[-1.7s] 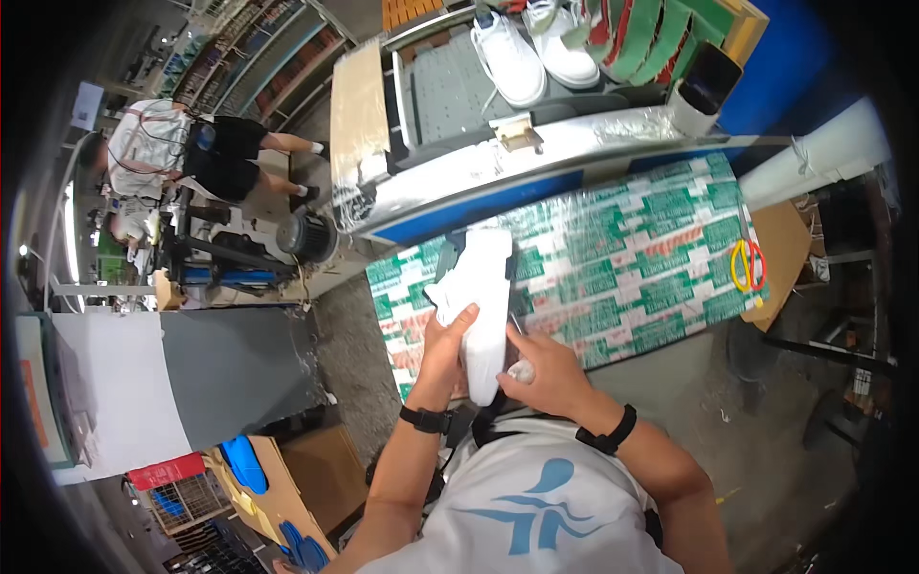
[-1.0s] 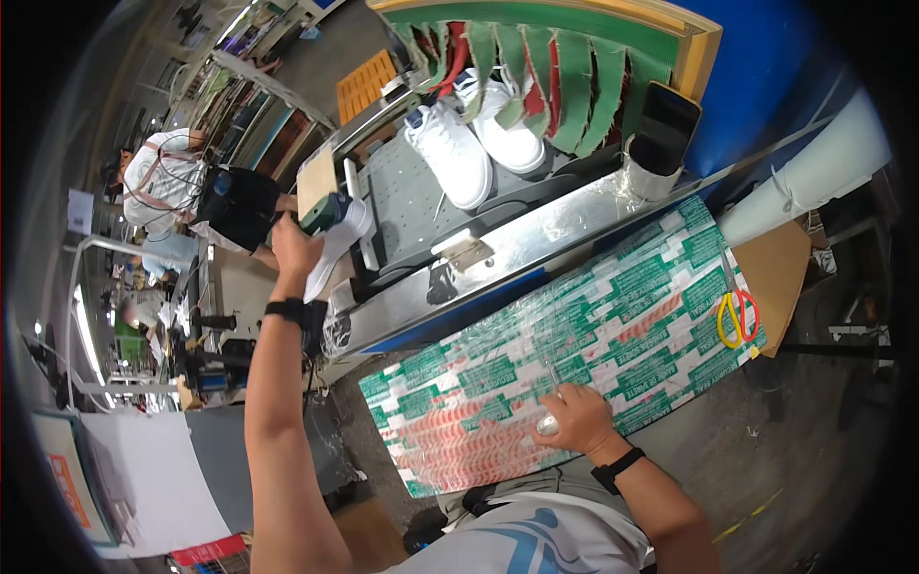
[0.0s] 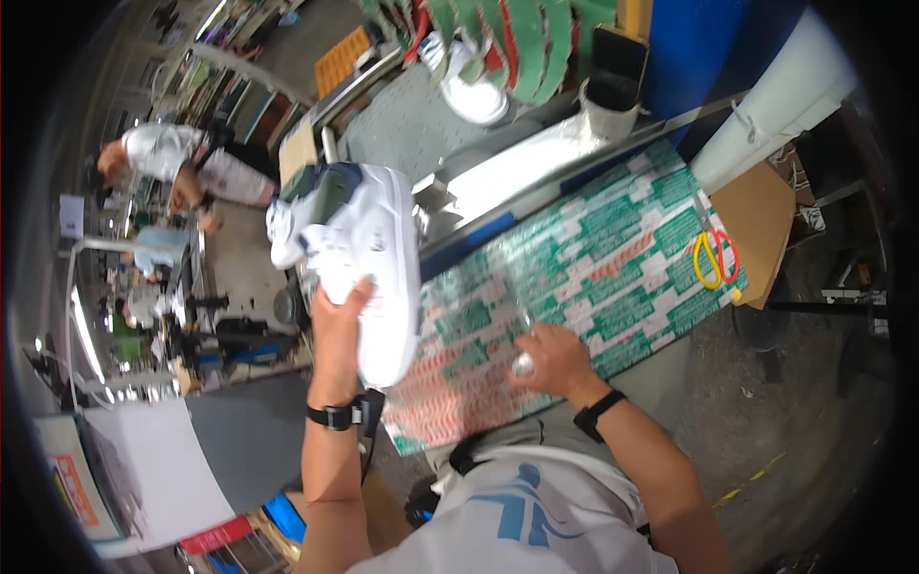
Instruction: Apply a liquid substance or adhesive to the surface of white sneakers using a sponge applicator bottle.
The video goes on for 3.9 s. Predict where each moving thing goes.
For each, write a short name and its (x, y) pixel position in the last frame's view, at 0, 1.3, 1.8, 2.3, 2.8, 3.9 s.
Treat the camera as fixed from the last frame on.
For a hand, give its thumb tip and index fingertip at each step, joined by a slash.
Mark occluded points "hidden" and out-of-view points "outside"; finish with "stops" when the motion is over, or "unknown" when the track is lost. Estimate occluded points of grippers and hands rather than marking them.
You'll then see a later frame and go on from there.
white sneaker with green last: (369, 265) (450, 360) (463, 373) (465, 377) (462, 379) (448, 381)
metal hook tool with white wrapped handle: (524, 362) (479, 411) (462, 480) (515, 396) (533, 490) (489, 420)
left hand: (365, 279)/(362, 262) (453, 327)/(428, 264) (466, 337)/(430, 268) (470, 333)/(434, 267) stops
right hand: (512, 372)/(521, 348) (471, 421)/(450, 359) (458, 486)/(438, 439) (504, 407)/(487, 346) (513, 500)/(515, 434) (480, 426)/(462, 370)

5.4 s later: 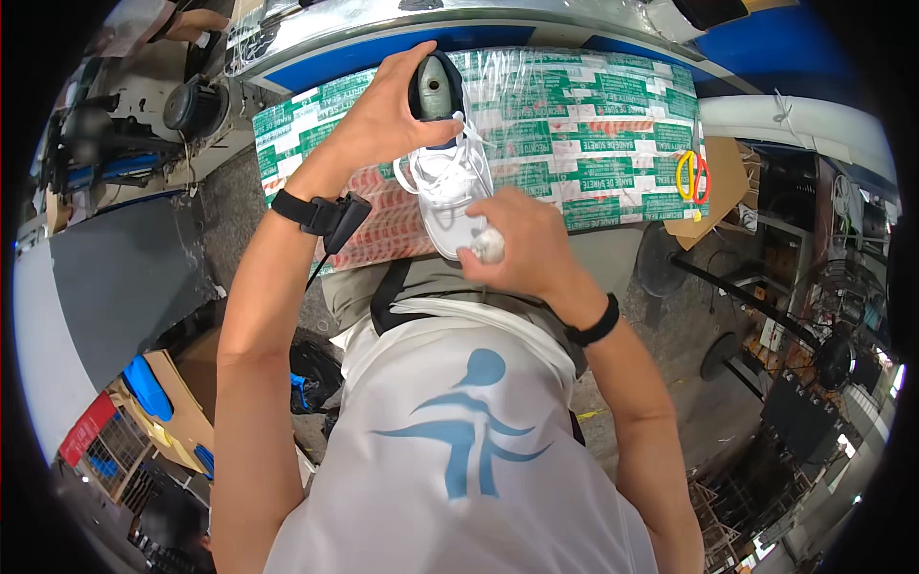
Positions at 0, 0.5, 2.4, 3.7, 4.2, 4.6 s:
white sneaker with green last: (449, 162) (425, 133) outside hidden hidden hidden
white sneaker with green last: hidden outside (404, 61) (447, 154) (455, 168) (452, 173)
metal hook tool with white wrapped handle: (488, 243) (469, 214) (505, 170) (448, 224) (429, 302) (500, 221)
left hand: (456, 125)/(436, 44) (377, 152)/(362, 123) (420, 69)/(385, 28) (445, 127)/(440, 53) (451, 134)/(456, 65) (464, 138)/(470, 65)
right hand: (467, 256)/(471, 214) (444, 223)/(473, 161) (489, 175)/(509, 159) (425, 235)/(447, 153) (414, 329)/(402, 258) (474, 234)/(496, 149)

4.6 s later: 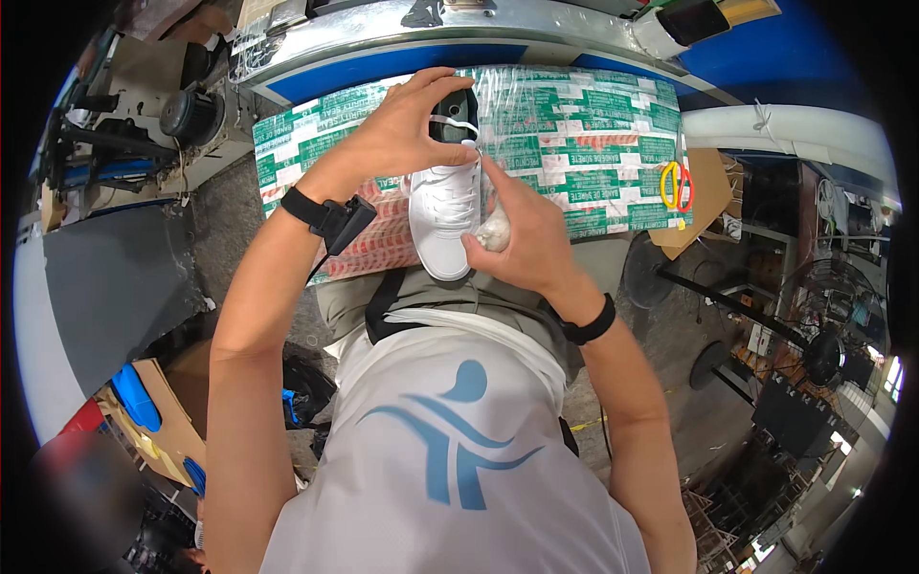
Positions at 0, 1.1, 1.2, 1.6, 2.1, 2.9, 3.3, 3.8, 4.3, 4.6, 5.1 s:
white sneaker with green last: (447, 187) (444, 189) (445, 190) (445, 187) (446, 189) (450, 190) (446, 185) (449, 189) (441, 186) (406, 172) (306, 20)
metal hook tool with white wrapped handle: (494, 231) (506, 351) (510, 329) (496, 241) (498, 344) (498, 305) (440, 271) (481, 268) (491, 257) (450, 246) (502, 184)
left hand: (460, 152)/(467, 83) (464, 149)/(469, 86) (466, 148)/(473, 85) (469, 152)/(471, 85) (468, 148)/(469, 84) (471, 156)/(474, 90) (468, 150)/(472, 85) (469, 153)/(474, 88) (444, 157)/(443, 87) (382, 160)/(374, 143) (308, 18)/outside
right hand: (468, 244)/(490, 163) (485, 359)/(487, 292) (488, 335)/(493, 265) (466, 254)/(488, 176) (469, 356)/(489, 263) (462, 321)/(476, 235) (421, 289)/(439, 210) (459, 274)/(473, 232) (456, 266)/(472, 212) (420, 254)/(439, 192) (486, 188)/(503, 163)

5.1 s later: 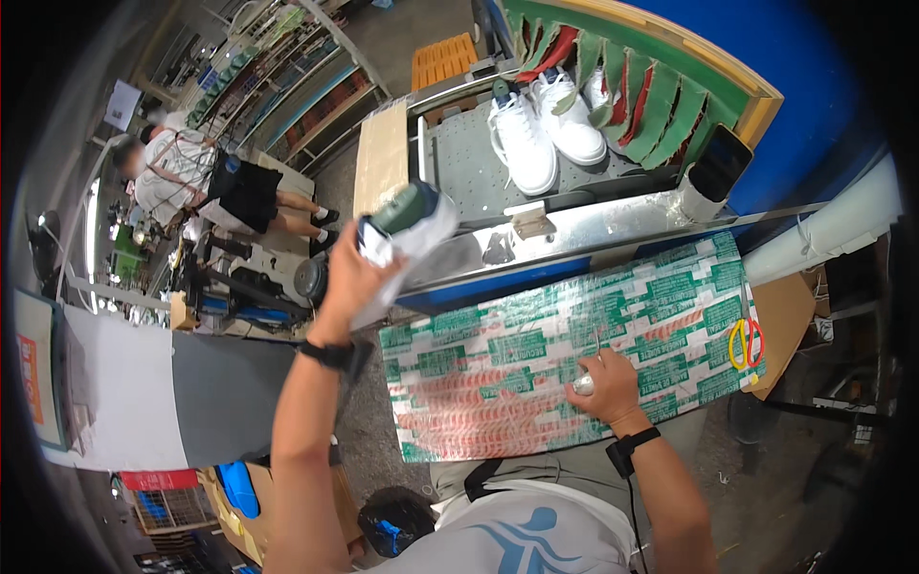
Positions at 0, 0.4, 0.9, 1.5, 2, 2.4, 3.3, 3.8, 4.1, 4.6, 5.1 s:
white sneaker with green last: (406, 247) (363, 196) (363, 196) (363, 196) (363, 196) hidden hidden hidden hidden hidden hidden
white sneaker with green last: (523, 141) (523, 141) (494, 124) (517, 375) (512, 400) (517, 378) (523, 394) stops
metal hook tool with white wrapped handle: (584, 382) (580, 392) (571, 394) (584, 373) (533, 464) (514, 440) (552, 426) (568, 453) (571, 456) (570, 500) (562, 444)
left hand: (406, 258)/(380, 224) (474, 161)/(445, 145) (487, 114)/(496, 128) (530, 396)/(504, 371) (448, 280)/(466, 261) (518, 373)/(525, 302) (515, 376)/(534, 312) (537, 382)/(554, 319) (533, 388)/(561, 324) (532, 382)/(556, 322) (524, 383)/(534, 318)
right hand: (571, 387)/(584, 363) (565, 394)/(583, 377) (559, 396)/(577, 379) (571, 376)/(582, 354) (519, 463)/(526, 409) (501, 446)/(511, 385) (528, 439)/(545, 379) (544, 464)/(563, 403) (553, 466)/(566, 403) (549, 511)/(564, 448) (542, 452)/(549, 394)

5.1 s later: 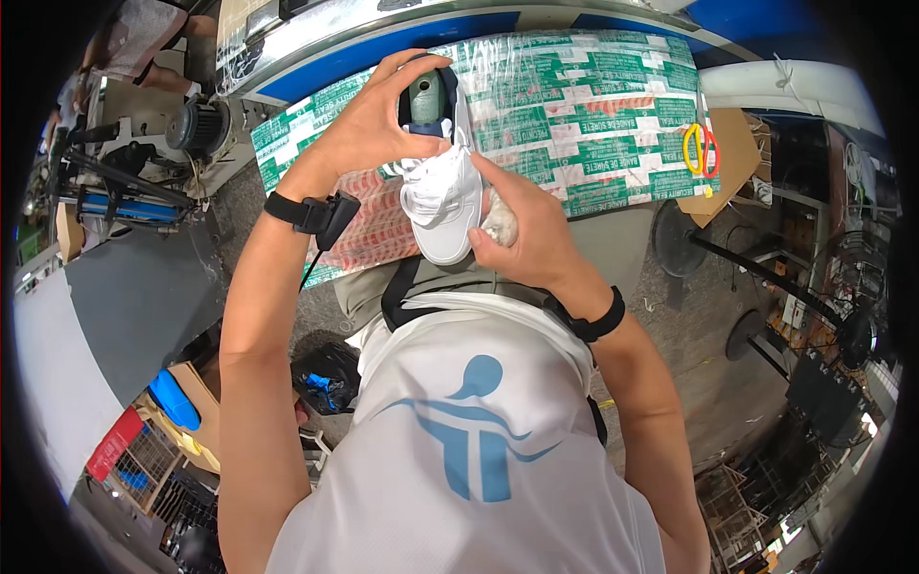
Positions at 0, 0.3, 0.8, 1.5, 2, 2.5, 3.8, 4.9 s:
metal hook tool with white wrapped handle: (500, 222) (491, 225) (493, 297) (464, 264) (468, 288) (481, 304) (490, 258) (487, 283)
right hand: (473, 236)/(476, 155) (467, 242)/(468, 155) (471, 306)/(482, 213) (448, 277)/(441, 191) (450, 293)/(445, 198) (464, 308)/(448, 249) (470, 280)/(472, 247) (474, 293)/(487, 263)

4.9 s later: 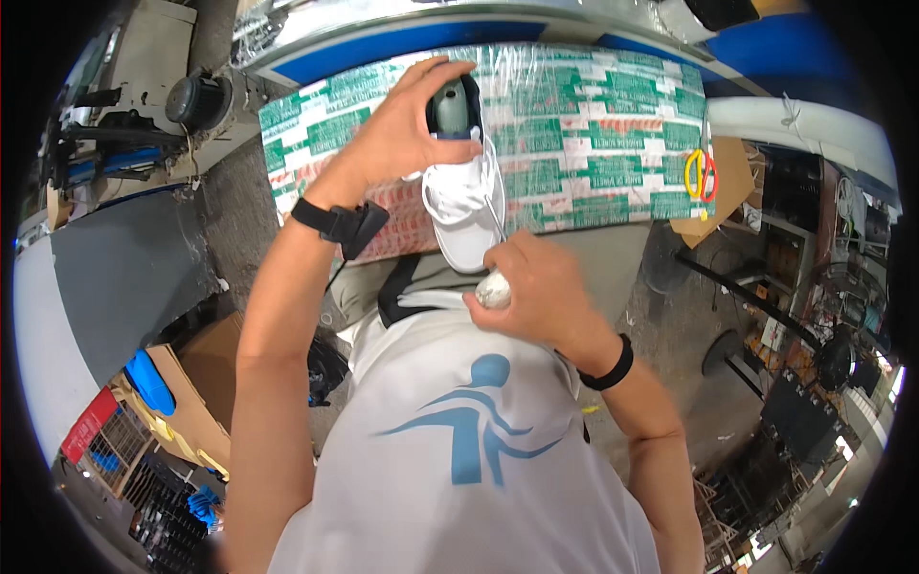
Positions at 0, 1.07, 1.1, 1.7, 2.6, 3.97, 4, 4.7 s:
white sneaker with green last: (462, 175) outside outside outside outside hidden hidden hidden
white sneaker with green last: hidden outside outside outside (472, 158) (469, 165) (466, 166) (462, 169)
metal hook tool with white wrapped handle: (494, 288) (512, 172) (510, 172) (503, 185) (532, 173) (406, 306) (399, 320) (568, 231)
left hand: (468, 151)/(471, 67) outside outside outside (460, 165)/(398, 119) (464, 134)/(452, 45) stops
right hand: (480, 297)/(496, 269) (496, 176)/(519, 161) (495, 176)/(517, 161) (488, 186)/(514, 168) (508, 174)/(523, 146) (409, 290)/(408, 225) (403, 309)/(393, 245) (564, 245)/(566, 173)

